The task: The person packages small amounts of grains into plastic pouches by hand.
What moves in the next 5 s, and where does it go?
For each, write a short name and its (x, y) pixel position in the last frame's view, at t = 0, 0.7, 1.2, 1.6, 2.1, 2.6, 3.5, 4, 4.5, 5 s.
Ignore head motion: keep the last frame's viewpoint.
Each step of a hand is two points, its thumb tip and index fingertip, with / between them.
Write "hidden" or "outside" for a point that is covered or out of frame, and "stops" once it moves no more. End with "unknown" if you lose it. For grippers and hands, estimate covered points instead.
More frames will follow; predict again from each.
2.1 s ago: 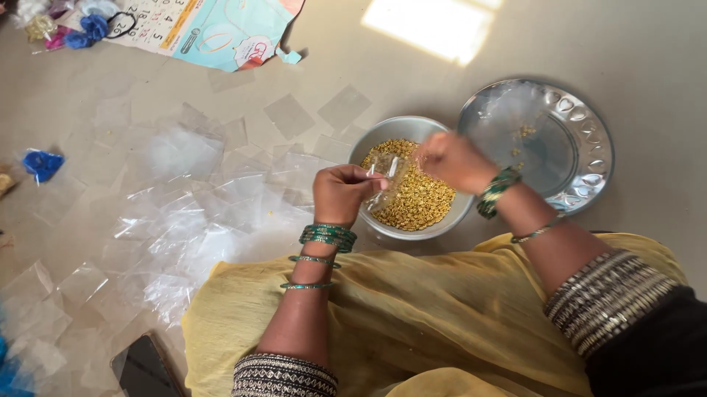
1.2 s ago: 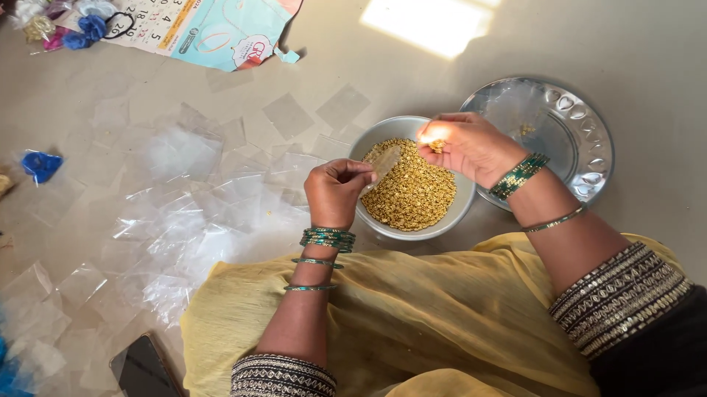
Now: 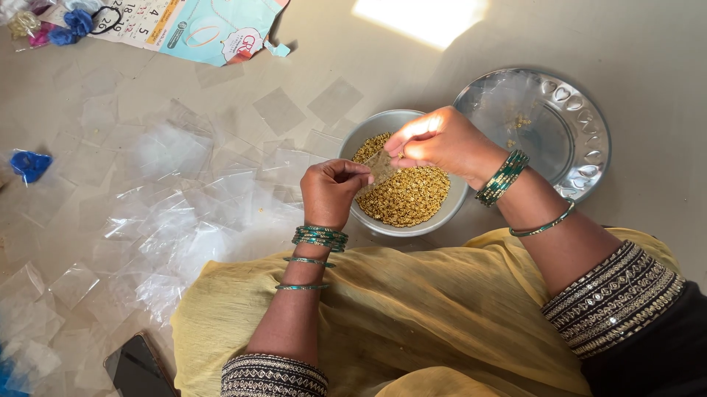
small clear plastic pouch: (379, 170) (377, 173) (374, 173) (377, 174) (375, 176) (374, 174) (492, 155) (512, 169) stops
left hand: (371, 177)/(367, 170) (362, 170)/(368, 166) (363, 175)/(364, 170) (367, 179)/(365, 174) (370, 180)/(368, 173) (362, 170)/(365, 167) (351, 166)/(357, 165) (324, 149)/(330, 150) (253, 130)/(259, 124) (261, 132)/(269, 127)
right hand: (406, 151)/(392, 148) (444, 97)/(437, 93) (415, 131)/(404, 129) (400, 139)/(389, 143) (397, 156)/(384, 149) (423, 141)/(415, 135) (501, 132)/(491, 133) (499, 122)/(498, 110) (318, 259)/(310, 241) (325, 258)/(314, 239)

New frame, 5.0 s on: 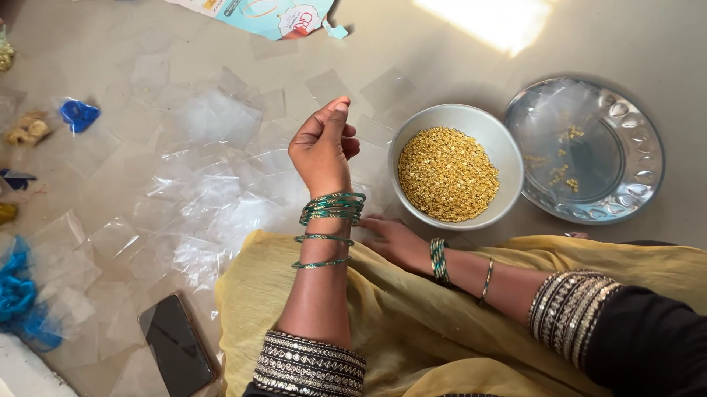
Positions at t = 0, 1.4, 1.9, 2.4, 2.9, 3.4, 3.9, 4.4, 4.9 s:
left hand: (339, 105)/(345, 102) (432, 167)/(422, 169) (431, 165)/(425, 164) (428, 164)/(410, 166) (430, 169)/(413, 166) (431, 171)/(415, 166) (435, 170)/(423, 166) (435, 167)/(429, 164) (435, 168)/(437, 163)
right hand: (366, 243)/(355, 223) (446, 196)/(446, 184) (453, 184)/(449, 177) (497, 110)/(504, 114) (468, 148)/(458, 146) (469, 136)/(456, 137) (463, 152)/(455, 149) (456, 157)/(452, 154) (458, 158)/(455, 156)

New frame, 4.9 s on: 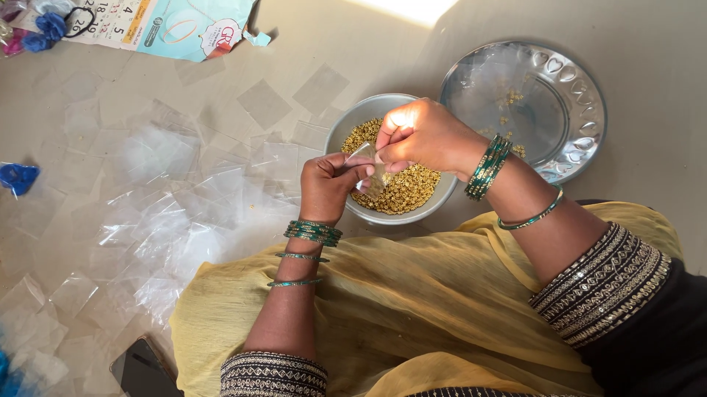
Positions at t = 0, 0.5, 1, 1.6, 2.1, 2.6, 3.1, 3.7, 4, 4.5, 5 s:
small clear plastic pouch: (368, 169) (356, 153) (343, 143) (345, 142) (353, 139) (352, 144) (355, 145) (362, 152) (364, 153) (363, 150) (495, 104)
left hand: (371, 168)/(372, 162) (344, 155)/(348, 150) (335, 151)/(339, 147) (343, 152)/(348, 150) (350, 156)/(350, 151) (350, 160)/(347, 160) (353, 162)/(346, 163) (357, 166)/(352, 164) (357, 166)/(352, 164) (354, 162)/(351, 161) (349, 168)/(342, 158)
right hand: (384, 157)/(381, 154) (409, 145)/(406, 144) (397, 149)/(389, 146) (364, 161)/(363, 157) (390, 125)/(384, 135) (403, 122)/(393, 123) (386, 121)/(372, 116) (391, 115)/(384, 109) (393, 133)/(378, 128) (399, 132)/(389, 123) (514, 90)/(505, 90)

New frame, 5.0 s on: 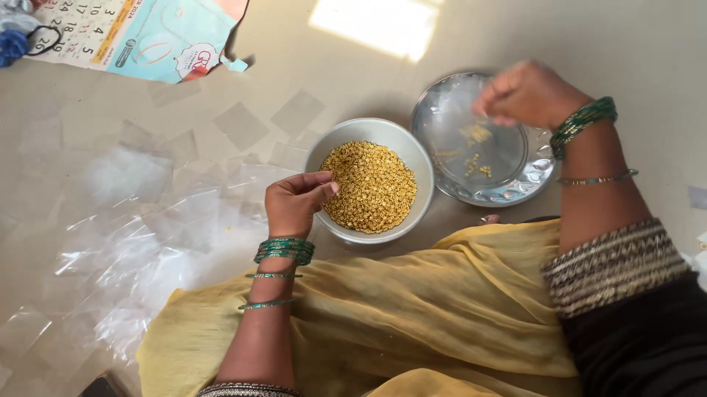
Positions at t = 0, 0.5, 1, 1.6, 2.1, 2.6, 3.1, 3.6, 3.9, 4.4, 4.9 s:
small clear plastic pouch: hidden hidden hidden hidden hidden hidden hidden hidden (295, 206) (350, 178) (336, 155)
left hand: (335, 184)/(328, 175) (322, 180)/(317, 172) (329, 184)/(324, 175) (327, 184)/(323, 177) (330, 186)/(324, 180) (330, 187)/(324, 180) (258, 150)/(263, 153) (199, 151)/(199, 145) (211, 146)/(213, 140) (344, 186)/(342, 180) (333, 173)/(326, 175)
right hand: (487, 112)/(479, 112) (529, 148)/(541, 142) (472, 159)/(466, 158) (477, 140)/(471, 136) (456, 163)/(440, 145) (464, 168)/(444, 158) (437, 115)/(430, 115) (286, 258)/(279, 231) (305, 231)/(296, 217) (361, 167)/(342, 142) (360, 162)/(354, 166)

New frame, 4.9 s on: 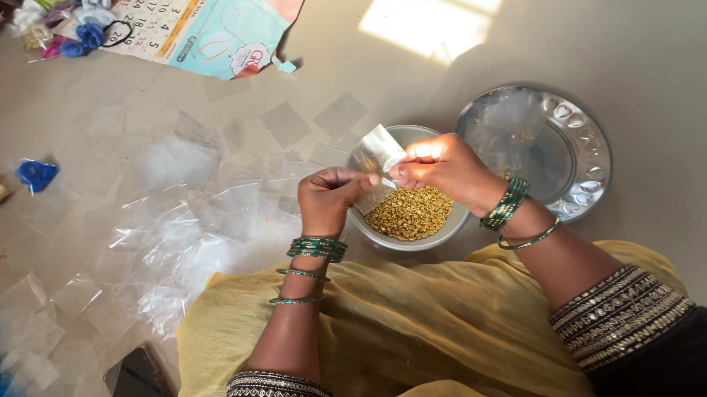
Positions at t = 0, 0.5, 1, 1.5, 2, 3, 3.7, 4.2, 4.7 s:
small clear plastic pouch: (377, 161) (386, 166) (386, 176) (389, 179) (399, 176) (392, 184) (388, 179) (394, 181) (402, 168)
left hand: (371, 179)/(364, 180) (377, 183)/(367, 187) (371, 191)/(359, 194) (370, 198)/(358, 200) (369, 192)/(363, 191) (374, 199)/(362, 199) (369, 190)/(362, 190) (374, 192)/(374, 186) (371, 185)/(370, 182)
right hand: (400, 170)/(394, 173) (402, 213)/(412, 199) (411, 222)/(422, 215) (421, 177)/(420, 174) (425, 156)/(414, 150) (418, 164)/(407, 159) (436, 154)/(427, 153) (402, 161)/(398, 164) (424, 152)/(415, 157)

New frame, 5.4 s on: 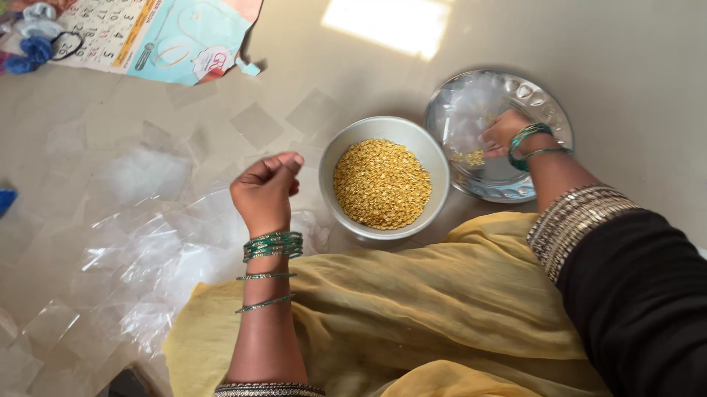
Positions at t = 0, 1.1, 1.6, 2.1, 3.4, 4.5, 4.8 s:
small clear plastic pouch: hidden hidden hidden (318, 233) (343, 132) (351, 142) (352, 158)
left hand: (296, 156)/(294, 158) (244, 149)/(244, 149) (236, 147)/(237, 145) (247, 143)/(249, 142) (295, 142)/(308, 123) (337, 158)/(327, 163) (339, 169)/(331, 173)
right hand: (481, 137)/(483, 134) (465, 83)/(460, 71) (271, 253)/(275, 222) (328, 217)/(330, 211) (379, 141)/(353, 115) (391, 167)/(390, 170) (378, 140)/(369, 139)

